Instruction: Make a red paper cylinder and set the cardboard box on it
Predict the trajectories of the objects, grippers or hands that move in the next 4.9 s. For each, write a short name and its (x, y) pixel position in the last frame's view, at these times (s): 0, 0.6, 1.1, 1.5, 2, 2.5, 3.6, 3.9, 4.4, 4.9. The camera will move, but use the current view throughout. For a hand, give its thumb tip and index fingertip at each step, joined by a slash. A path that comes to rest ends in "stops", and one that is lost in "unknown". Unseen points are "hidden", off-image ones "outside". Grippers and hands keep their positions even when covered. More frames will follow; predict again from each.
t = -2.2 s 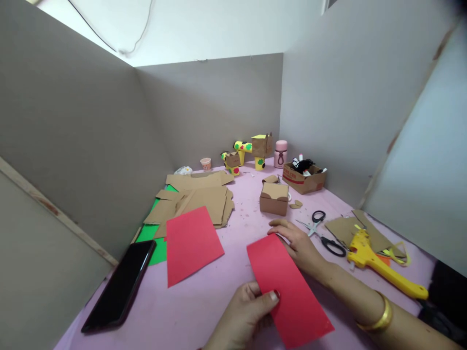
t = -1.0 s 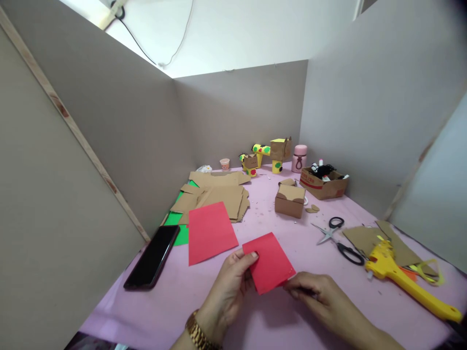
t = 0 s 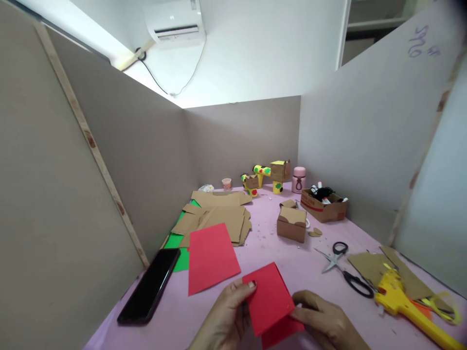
red paper strip rolled into a cylinder: (271, 301) (273, 289) (279, 281) (278, 280) (279, 283) (280, 283) (280, 283) (280, 283) (280, 283) (281, 279)
left hand: (259, 282)/(259, 283) (261, 273)/(262, 286) (269, 266)/(270, 271) (268, 265)/(271, 272) (270, 267)/(272, 275) (270, 269)/(272, 277) (271, 270)/(275, 276) (273, 271)/(275, 277) (271, 271)/(275, 277) (280, 285)/(279, 272)
right hand: (301, 317)/(283, 315) (299, 311)/(298, 323) (295, 295)/(300, 315) (292, 294)/(300, 316) (293, 297)/(302, 318) (293, 297)/(302, 319) (292, 296)/(302, 320) stops

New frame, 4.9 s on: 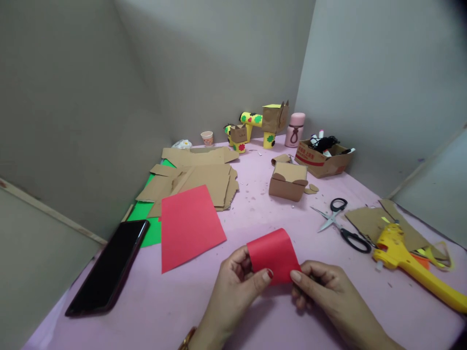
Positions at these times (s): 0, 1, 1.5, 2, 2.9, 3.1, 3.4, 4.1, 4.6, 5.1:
red paper strip rolled into a cylinder: (274, 256) (273, 252) (271, 253) (270, 269) (279, 284) (283, 287) (286, 297) (284, 290) (272, 266) (248, 194)
left hand: (275, 270)/(272, 249) (276, 270)/(264, 242) (272, 271)/(251, 240) (264, 286)/(242, 244) (270, 305)/(246, 253) (237, 289)/(239, 253) (279, 326)/(253, 270) (264, 324)/(295, 302) (280, 295)/(267, 239) (260, 200)/(230, 179)
right hand: (288, 271)/(296, 294) (289, 266)/(287, 282) (288, 273)/(288, 286) (295, 293)/(293, 303) (300, 311)/(303, 314) (305, 304)/(310, 317) (309, 324)/(304, 323) (306, 317)/(312, 346) (279, 298)/(271, 242) (257, 218)/(251, 186)

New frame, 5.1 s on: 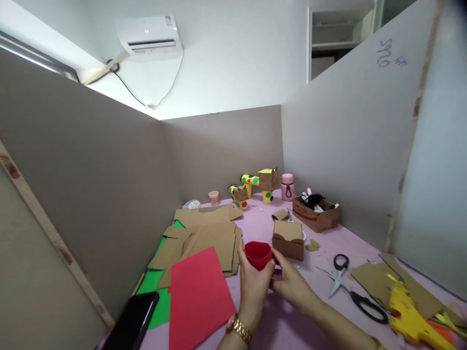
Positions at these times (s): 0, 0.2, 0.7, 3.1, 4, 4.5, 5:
red paper strip rolled into a cylinder: (258, 256) (257, 257) (270, 268) (262, 266) stops
small cardboard box with rounded tabs: (288, 240) (288, 240) (288, 240) (262, 236) stops
left hand: (269, 261)/(241, 241) (266, 259)/(242, 242) (271, 275)/(255, 250) (240, 253)/(242, 239) (237, 256)/(238, 245) (231, 256)/(231, 245) (226, 253)/(225, 245)
right hand: (269, 282)/(260, 247) (275, 268)/(269, 243) (259, 250)/(260, 248) (285, 237)/(273, 227) (289, 235)/(275, 229) (293, 235)/(279, 229) (295, 231)/(286, 221)

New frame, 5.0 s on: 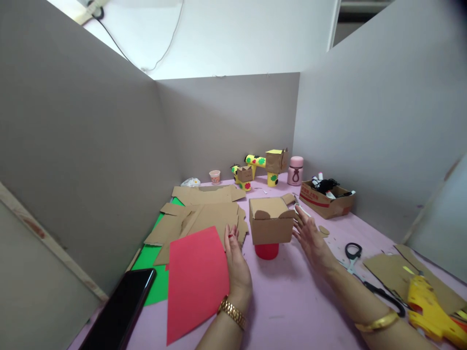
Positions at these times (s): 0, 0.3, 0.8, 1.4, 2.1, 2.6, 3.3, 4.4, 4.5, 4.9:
red paper strip rolled into a cylinder: (267, 251) (267, 251) (267, 251) (267, 251) (267, 251) (267, 251) (266, 241) (260, 219) stops
small cardboard box with rounded tabs: (271, 221) (271, 221) (270, 219) (270, 220) (271, 221) (301, 201) (295, 220) (265, 189) (263, 190) (262, 197)
left hand: (228, 234)/(227, 225) (236, 234)/(239, 224) (246, 231)/(255, 219) (246, 235)/(253, 221) (233, 239)/(234, 229) (237, 239)/(238, 231) (274, 253)/(251, 222) unknown
right hand: (310, 215)/(296, 205) (308, 219)/(288, 213) (300, 220)/(278, 211) (295, 222)/(274, 213) (283, 225)/(293, 194) (301, 206)/(329, 188) (296, 225)/(311, 205) (269, 191)/(276, 173) (267, 193)/(276, 173) (266, 201)/(273, 180)

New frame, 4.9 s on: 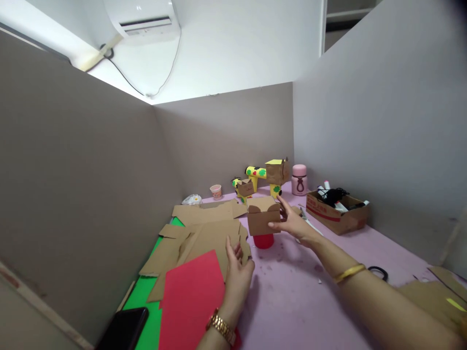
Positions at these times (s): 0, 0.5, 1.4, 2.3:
left hand: (252, 258)/(227, 239) (251, 258)/(229, 238) (242, 257)/(228, 240) (247, 267)/(233, 249)
right hand: (269, 221)/(275, 195) (268, 221)/(274, 195) (269, 211)/(272, 195) (269, 212)/(269, 198)

